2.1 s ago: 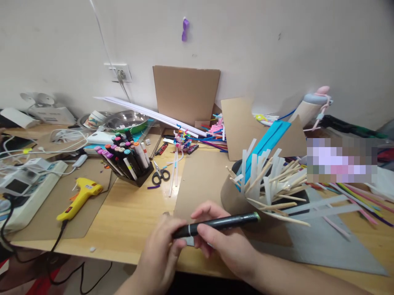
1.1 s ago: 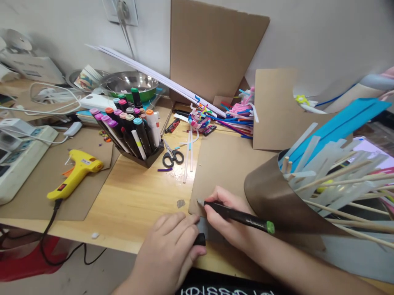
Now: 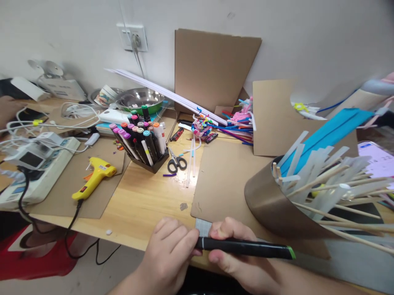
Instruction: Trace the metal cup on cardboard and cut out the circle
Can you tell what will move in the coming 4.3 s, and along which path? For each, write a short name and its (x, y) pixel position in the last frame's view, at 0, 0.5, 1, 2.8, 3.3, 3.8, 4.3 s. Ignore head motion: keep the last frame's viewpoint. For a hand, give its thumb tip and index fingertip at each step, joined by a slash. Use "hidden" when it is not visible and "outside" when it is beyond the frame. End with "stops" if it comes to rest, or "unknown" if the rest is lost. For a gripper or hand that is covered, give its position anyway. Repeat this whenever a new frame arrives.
black marker with green end: (244, 247) (254, 245) (71, 107) hidden hidden hidden hidden
black marker cap: (199, 243) (208, 247) (7, 108) hidden hidden hidden hidden
white pen with red tip: hidden hidden hidden hidden outside (390, 280) (345, 259)
small white pen cap: hidden hidden hidden hidden hidden (189, 198) (207, 212)
left hand: (190, 243)/(202, 235) (206, 254)/(215, 239) (36, 114)/(29, 98) unknown
right hand: (209, 253)/(220, 249) (222, 254)/(226, 246) (213, 232)/(206, 219) (230, 261)/(220, 205) (349, 291)/outside (361, 264)/(345, 261) (331, 250)/(325, 254)

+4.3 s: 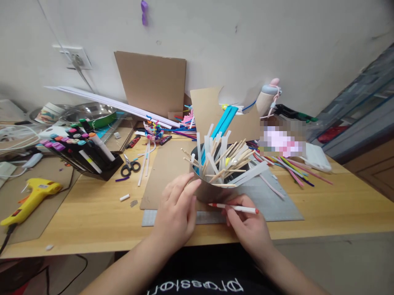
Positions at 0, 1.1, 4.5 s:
white pen with red tip: (234, 208) (252, 199) hidden
left hand: (191, 198)/(201, 181) (194, 198)/(206, 180) (193, 207)/(204, 184)
right hand: (226, 205)/(226, 209) (243, 195)/(248, 206) unknown

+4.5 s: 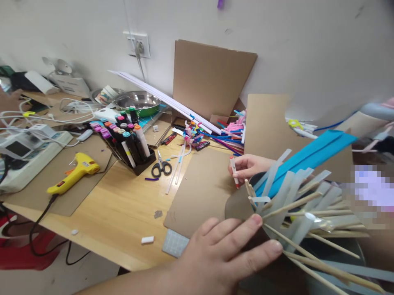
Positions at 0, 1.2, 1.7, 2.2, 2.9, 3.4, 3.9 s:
white pen with red tip: hidden (227, 180) hidden hidden outside outside outside
left hand: (244, 267)/(275, 248) (245, 263)/(273, 249) (235, 266)/(273, 248) (227, 258)/(277, 245) (228, 258)/(275, 240) (238, 250)/(274, 229) outside/(277, 247)

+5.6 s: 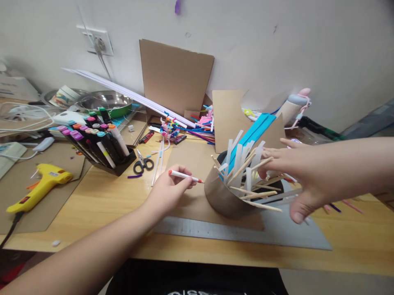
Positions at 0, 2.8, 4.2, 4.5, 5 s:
white pen with red tip: (186, 176) (214, 222) (226, 230) (236, 230) (203, 204)
left hand: (195, 177)/(192, 177) (222, 223)/(227, 221) (226, 231)/(232, 227) (239, 231)/(246, 227) (210, 207)/(213, 207)

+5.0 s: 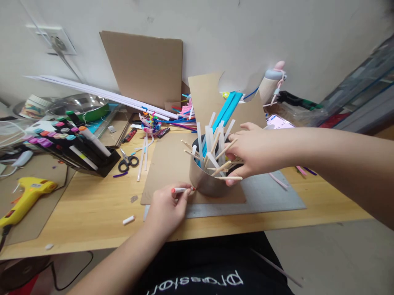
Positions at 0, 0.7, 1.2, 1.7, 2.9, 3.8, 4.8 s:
white pen with red tip: (183, 190) (230, 242) (237, 211) (255, 208) (229, 201) (227, 199) hidden
left hand: (190, 191)/(193, 190) (221, 238)/(222, 218) (209, 181)/(213, 175) (214, 177)/(211, 183) stops
right hand: (219, 178)/(233, 157) (214, 225)/(205, 218) (225, 207)/(221, 206) (243, 201)/(243, 207) (221, 196)/(220, 201) (220, 196)/(220, 200) (246, 170)/(253, 188)

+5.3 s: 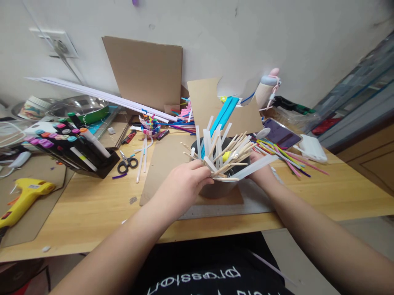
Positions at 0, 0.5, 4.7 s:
left hand: (212, 178)/(209, 185) (210, 178)/(207, 185) (163, 232)/(173, 226)

